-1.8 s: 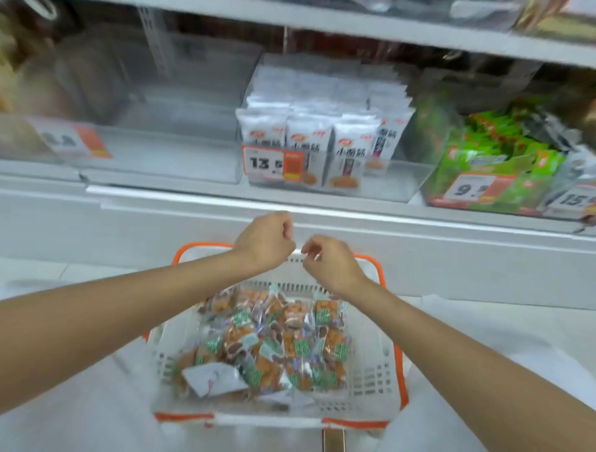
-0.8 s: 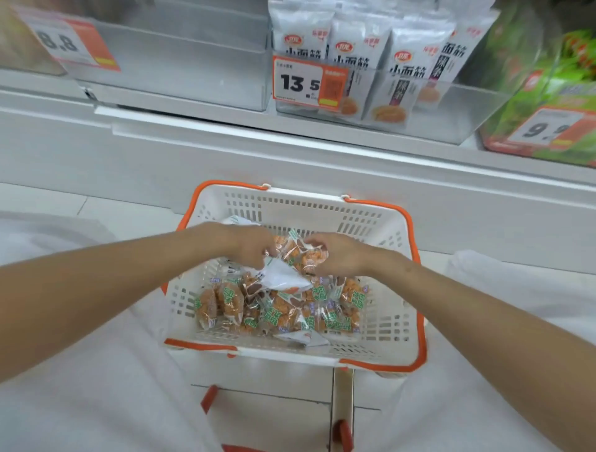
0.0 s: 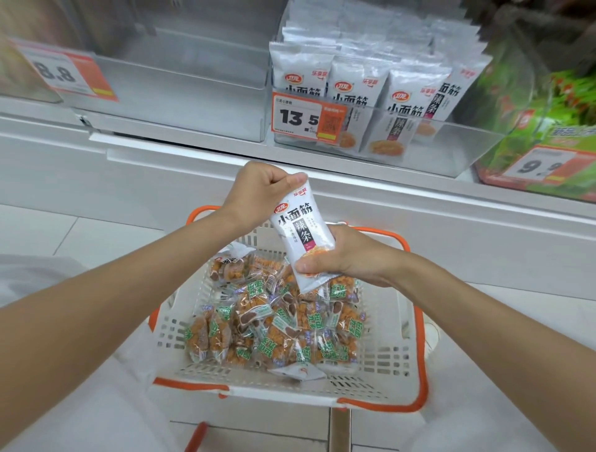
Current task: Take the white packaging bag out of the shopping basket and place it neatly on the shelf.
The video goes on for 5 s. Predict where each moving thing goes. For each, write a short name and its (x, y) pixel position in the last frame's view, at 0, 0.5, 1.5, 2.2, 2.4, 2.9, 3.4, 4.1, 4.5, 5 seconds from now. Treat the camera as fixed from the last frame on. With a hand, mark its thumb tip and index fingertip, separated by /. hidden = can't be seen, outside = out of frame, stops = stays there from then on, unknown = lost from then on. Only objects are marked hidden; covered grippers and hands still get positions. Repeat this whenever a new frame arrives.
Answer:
white snack packet: (304, 234) (389, 173) (453, 93) (450, 99) stops
white snack packet: (300, 371) (300, 371) (300, 371) (300, 371) (300, 371) (300, 371) (282, 370) (324, 222) (334, 215) (431, 130)
left hand: (303, 177)/(281, 204) (401, 129)/(384, 130) (450, 67)/(447, 43) (459, 42)/(449, 39) (445, 23)/(452, 24) (275, 258)/(279, 259) (271, 282)/(275, 273) (320, 265)/(321, 250) (327, 260)/(329, 244) (415, 197)/(418, 171)
right hand: (297, 270)/(293, 253) (373, 199)/(365, 176) (448, 110)/(440, 113) (455, 113)/(460, 112) (461, 105)/(484, 56) (321, 286)/(311, 276) (290, 376)/(307, 374) (355, 199)/(344, 212) (356, 210)/(345, 204) (464, 128)/(456, 116)

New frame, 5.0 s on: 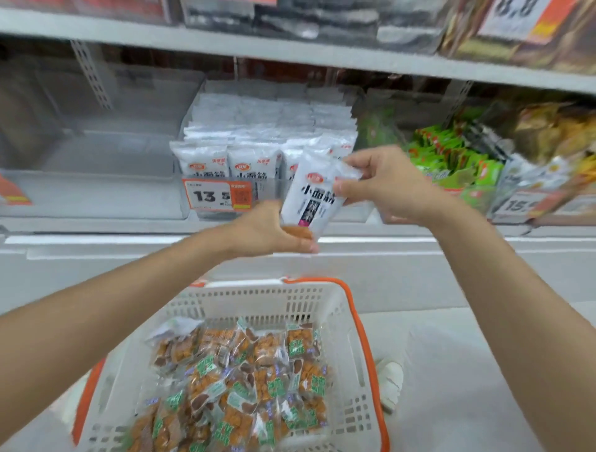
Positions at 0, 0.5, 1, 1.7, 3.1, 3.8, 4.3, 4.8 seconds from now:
white snack packet: (315, 196) (341, 165) (339, 175) (334, 180) stops
white snack packet: (174, 329) (174, 329) (174, 329) (191, 328) (254, 285) (256, 268) (250, 278) (237, 270)
left hand: (317, 252)/(317, 229) (303, 157)/(298, 149) (324, 152)/(325, 132) (185, 331)/(184, 322) (249, 250)/(255, 256) (237, 241)/(238, 252) (236, 267)/(241, 265) (216, 239)/(223, 257)
right hand: (338, 191)/(329, 183) (353, 143)/(349, 130) (351, 160)/(351, 127) (269, 366)/(263, 368) (229, 295)/(229, 294) (263, 312)/(261, 289) (268, 263)/(264, 270) (249, 291)/(250, 290)

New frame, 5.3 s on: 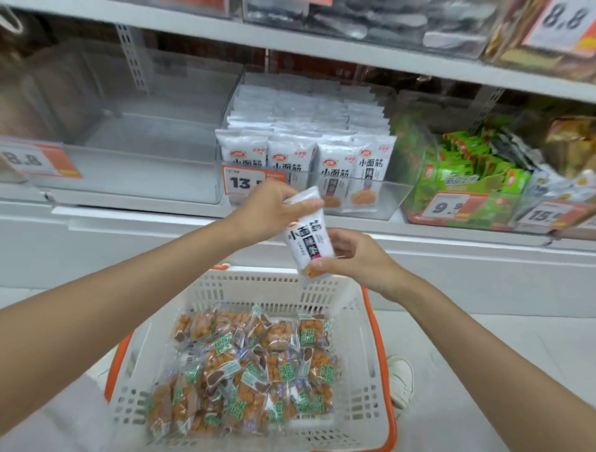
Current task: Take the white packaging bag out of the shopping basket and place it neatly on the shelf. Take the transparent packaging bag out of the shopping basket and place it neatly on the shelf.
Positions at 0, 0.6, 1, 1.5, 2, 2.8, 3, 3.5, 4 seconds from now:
white snack packet: (308, 235) (388, 151) (372, 179) (365, 183) (364, 183) (362, 182) (360, 183) (362, 175) (368, 181)
left hand: (318, 204)/(296, 226) (402, 155)/(387, 150) (385, 162)/(372, 159) (344, 171)/(351, 123) (349, 163)/(350, 121) (342, 166)/(344, 139) (342, 168)/(345, 139) (334, 167)/(338, 128) (242, 306)/(247, 302)
right hand: (310, 268)/(311, 242) (383, 166)/(387, 154) (373, 180)/(385, 160) (357, 162)/(372, 133) (360, 165)/(365, 130) (368, 156)/(370, 131) (365, 156)/(367, 136) (359, 167)/(360, 145) (258, 315)/(251, 312)

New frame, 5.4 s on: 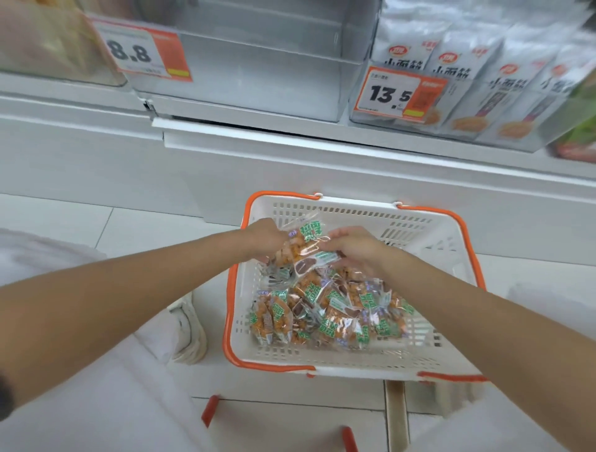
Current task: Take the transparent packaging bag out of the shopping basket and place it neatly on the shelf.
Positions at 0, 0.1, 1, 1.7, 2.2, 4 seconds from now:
transparent snack bag with green lettering: (305, 246) (309, 241) (302, 216) (300, 160) outside outside
left hand: (285, 236)/(280, 244) (286, 226)/(284, 236) (286, 195)/(290, 204) (283, 128)/(288, 144) outside outside
right hand: (317, 248)/(322, 244) (320, 244)/(323, 239) (315, 188)/(316, 213) (294, 167)/(318, 178) outside (222, 7)/(222, 2)

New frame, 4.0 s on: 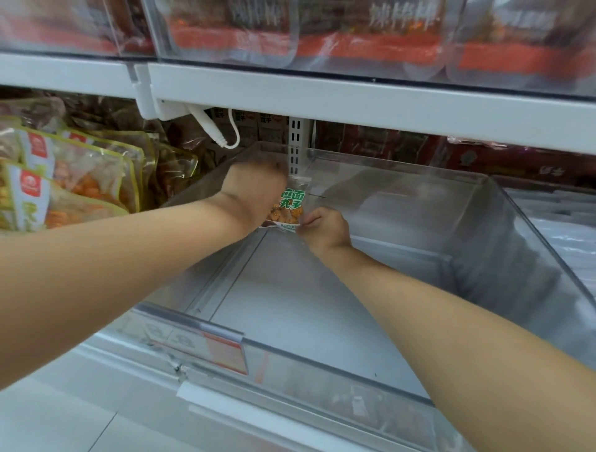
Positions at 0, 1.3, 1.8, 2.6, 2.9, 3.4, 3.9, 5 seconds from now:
transparent snack bag with green lettering: outside outside outside outside outside outside outside (299, 224)
left hand: (254, 176)/(266, 180) (352, 289)/(357, 288) outside outside outside outside outside (295, 209)/(282, 182)
right hand: (300, 227)/(301, 226) (385, 276)/(367, 267) outside outside outside outside outside (290, 238)/(311, 241)

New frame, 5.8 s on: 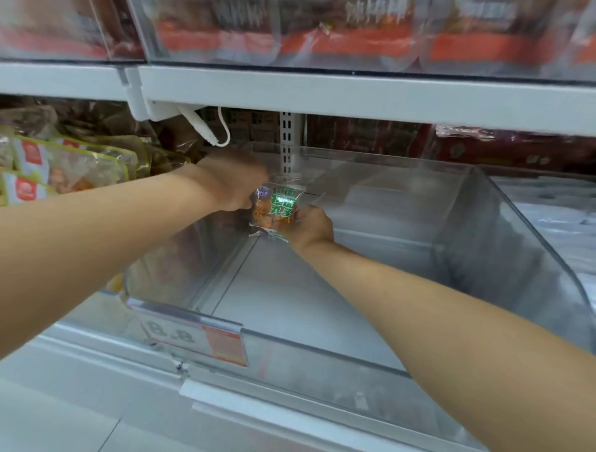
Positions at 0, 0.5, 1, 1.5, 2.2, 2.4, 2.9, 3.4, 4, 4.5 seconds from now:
transparent snack bag with green lettering: outside outside outside outside outside outside hidden hidden hidden (290, 231)
right hand: (275, 223)/(286, 223) (279, 228)/(286, 230) (296, 237)/(308, 224) outside outside outside outside outside outside (300, 256)/(314, 250)

